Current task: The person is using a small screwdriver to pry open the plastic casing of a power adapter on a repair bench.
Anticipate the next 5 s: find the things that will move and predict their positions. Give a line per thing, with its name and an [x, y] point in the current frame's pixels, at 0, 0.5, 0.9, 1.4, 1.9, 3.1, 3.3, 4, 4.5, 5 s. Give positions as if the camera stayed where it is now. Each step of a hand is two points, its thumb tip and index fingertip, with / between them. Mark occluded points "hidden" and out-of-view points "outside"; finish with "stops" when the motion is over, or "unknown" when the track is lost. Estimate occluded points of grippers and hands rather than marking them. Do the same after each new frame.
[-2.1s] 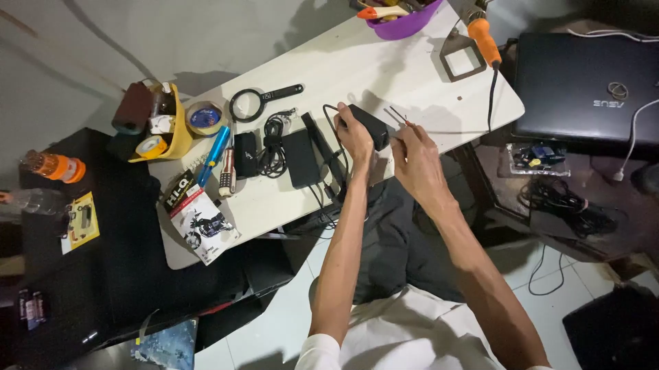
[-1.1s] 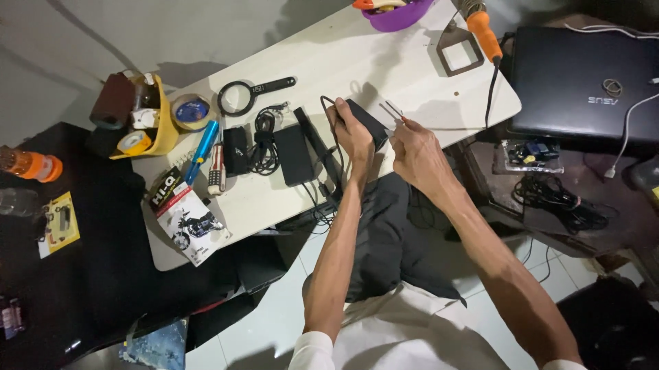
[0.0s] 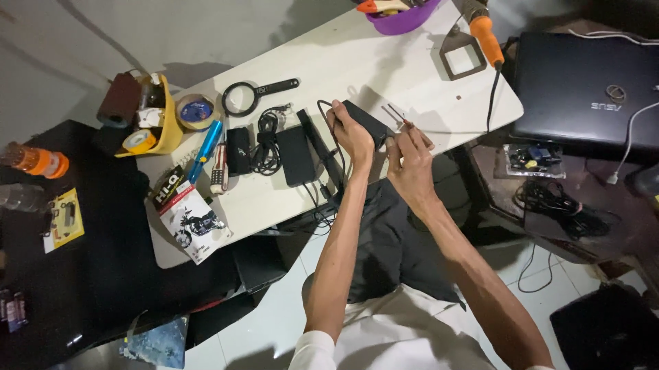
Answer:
left hand: [335, 102]/[349, 110] [332, 99]/[350, 104] [332, 99]/[349, 103] [329, 100]/[338, 102] [330, 100]/[335, 103] [331, 102]/[350, 113] [331, 100]/[349, 111] [340, 100]/[353, 113] [345, 102]/[354, 115] [329, 105]/[346, 114]
right hand: [390, 131]/[391, 147] [387, 138]/[387, 152] [383, 140]/[383, 150] [387, 138]/[385, 146] [383, 135]/[383, 143] [385, 137]/[386, 145] [387, 135]/[389, 146] [397, 145]/[397, 154] [396, 145]/[395, 155] [387, 143]/[388, 154]

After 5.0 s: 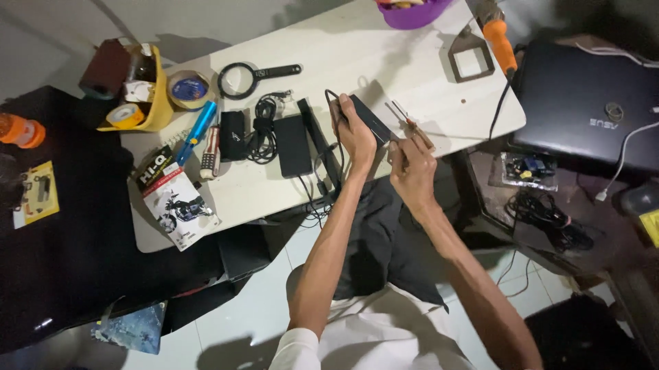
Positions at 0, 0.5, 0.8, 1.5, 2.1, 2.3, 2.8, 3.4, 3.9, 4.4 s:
black power adapter with cord: [371, 119] [364, 119] [366, 119] [372, 125] [366, 118] [368, 118] [366, 122] [360, 120] stops
flat metal cutter blade: [394, 140] [386, 134] hidden hidden [389, 139] [392, 139] [387, 135] [391, 130] [380, 132] hidden
left hand: [340, 95]/[355, 106] [334, 96]/[349, 105] [334, 93]/[348, 107] [355, 97]/[363, 108] [342, 92]/[353, 103] [338, 93]/[354, 106] [335, 95]/[348, 100] [327, 94]/[335, 96] [329, 96]/[333, 95] [327, 98]/[339, 99]
right hand: [396, 140]/[395, 152] [381, 136]/[384, 149] [388, 134]/[391, 147] [391, 148]/[394, 160] [389, 141]/[389, 153] [391, 143]/[392, 151] [382, 138]/[386, 147] [390, 136]/[390, 151] [381, 137]/[381, 149] [377, 139]/[378, 149]

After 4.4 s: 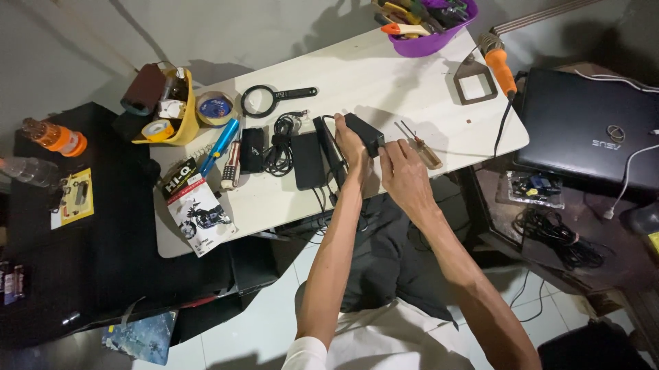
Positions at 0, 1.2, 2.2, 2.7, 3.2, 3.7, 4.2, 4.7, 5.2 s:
flat metal cutter blade: hidden [388, 141] [395, 151] [395, 151] [394, 153] [392, 155] [397, 148] [385, 143] [388, 146]
left hand: [336, 114]/[347, 116] [337, 111]/[352, 121] [349, 111]/[359, 121] [352, 113]/[361, 124] [354, 114]/[363, 123] [348, 113]/[359, 124] [345, 113]/[358, 127] [345, 112]/[362, 126] [357, 113]/[368, 124]
right hand: [382, 148]/[383, 158] [389, 143]/[394, 152] [399, 152]/[402, 162] [401, 155]/[404, 164] [400, 154]/[401, 164] [393, 156]/[396, 162] [399, 153]/[400, 155] [389, 143]/[389, 140] [392, 141]/[394, 144]

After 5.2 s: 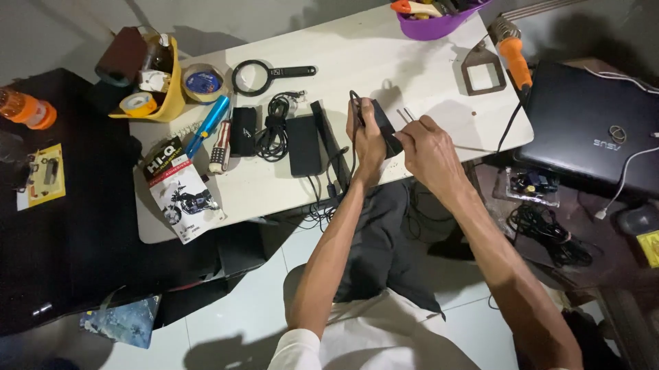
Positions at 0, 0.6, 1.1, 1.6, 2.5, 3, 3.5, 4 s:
flat metal cutter blade: [397, 137] [398, 141] [400, 137] [403, 137] [400, 139] [400, 139] [406, 148] [408, 153]
right hand: [402, 133]/[403, 136] [402, 145]/[407, 145] [405, 134]/[409, 141] [411, 140]/[410, 140] [405, 138]/[406, 146] [408, 136]/[407, 144] [408, 148]/[409, 149] [412, 156]/[415, 155]

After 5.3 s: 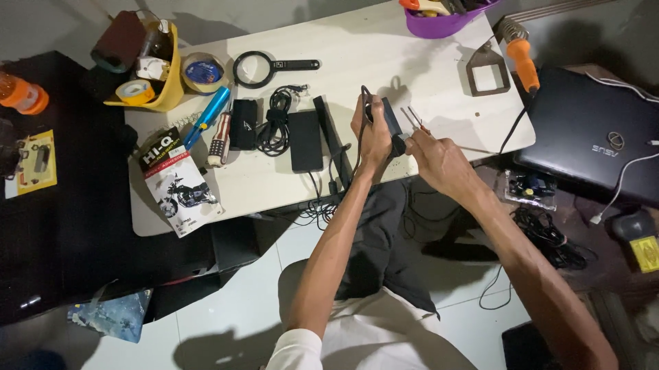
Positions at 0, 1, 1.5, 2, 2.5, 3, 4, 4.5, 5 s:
flat metal cutter blade: [405, 139] [408, 147] [413, 137] [401, 126] [399, 122] [396, 123] [407, 148] [412, 155] [424, 138]
left hand: [375, 99]/[383, 109] [374, 95]/[382, 110] [375, 97]/[382, 109] [375, 98]/[382, 108] [372, 101]/[387, 106] [367, 102]/[386, 112] [367, 97]/[387, 109] [369, 96]/[388, 113] [362, 97]/[380, 112]
right hand: [411, 141]/[413, 151] [417, 153]/[414, 160] [416, 140]/[416, 143] [406, 131]/[405, 138] [403, 123]/[403, 133] [405, 126]/[404, 137] [416, 153]/[412, 159] [419, 163]/[419, 172] [432, 154]/[430, 152]

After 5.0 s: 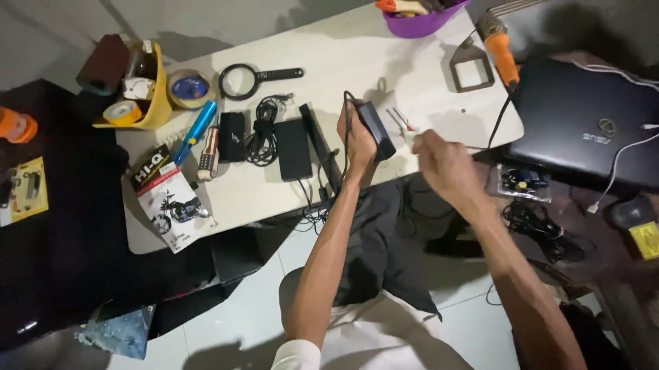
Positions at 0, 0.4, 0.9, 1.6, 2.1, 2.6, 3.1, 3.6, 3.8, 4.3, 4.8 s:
black power adapter with cord: [376, 131] [377, 130] [374, 129] [375, 129] [378, 126] [368, 126] [352, 125] [353, 125] [354, 126] [362, 127] [370, 127]
flat metal cutter blade: [413, 137] [387, 126] [385, 129] [391, 141] [396, 151] [394, 166] [431, 113] [445, 130] stops
small screwdriver with amber handle: [411, 131] [411, 131] [411, 131] [411, 131] [411, 131] [411, 131] [411, 131] [411, 131] [411, 131] [410, 175] [410, 176]
left hand: [347, 100]/[367, 114] [354, 100]/[373, 113] [351, 101]/[371, 112] [350, 100]/[371, 113] [359, 96]/[367, 108] [343, 95]/[356, 105] [321, 97]/[346, 103] [323, 100]/[346, 104] [325, 99]/[347, 104] [332, 97]/[352, 104] [348, 93]/[364, 98]
right hand: [421, 152]/[419, 150] [396, 135]/[396, 140] [395, 138]/[397, 142] [398, 147]/[399, 154] [402, 157]/[403, 163] [401, 172]/[407, 180] [431, 120]/[430, 111] [418, 149]/[423, 137] [427, 147]/[429, 140] [425, 188]/[420, 163] [422, 187]/[415, 166]

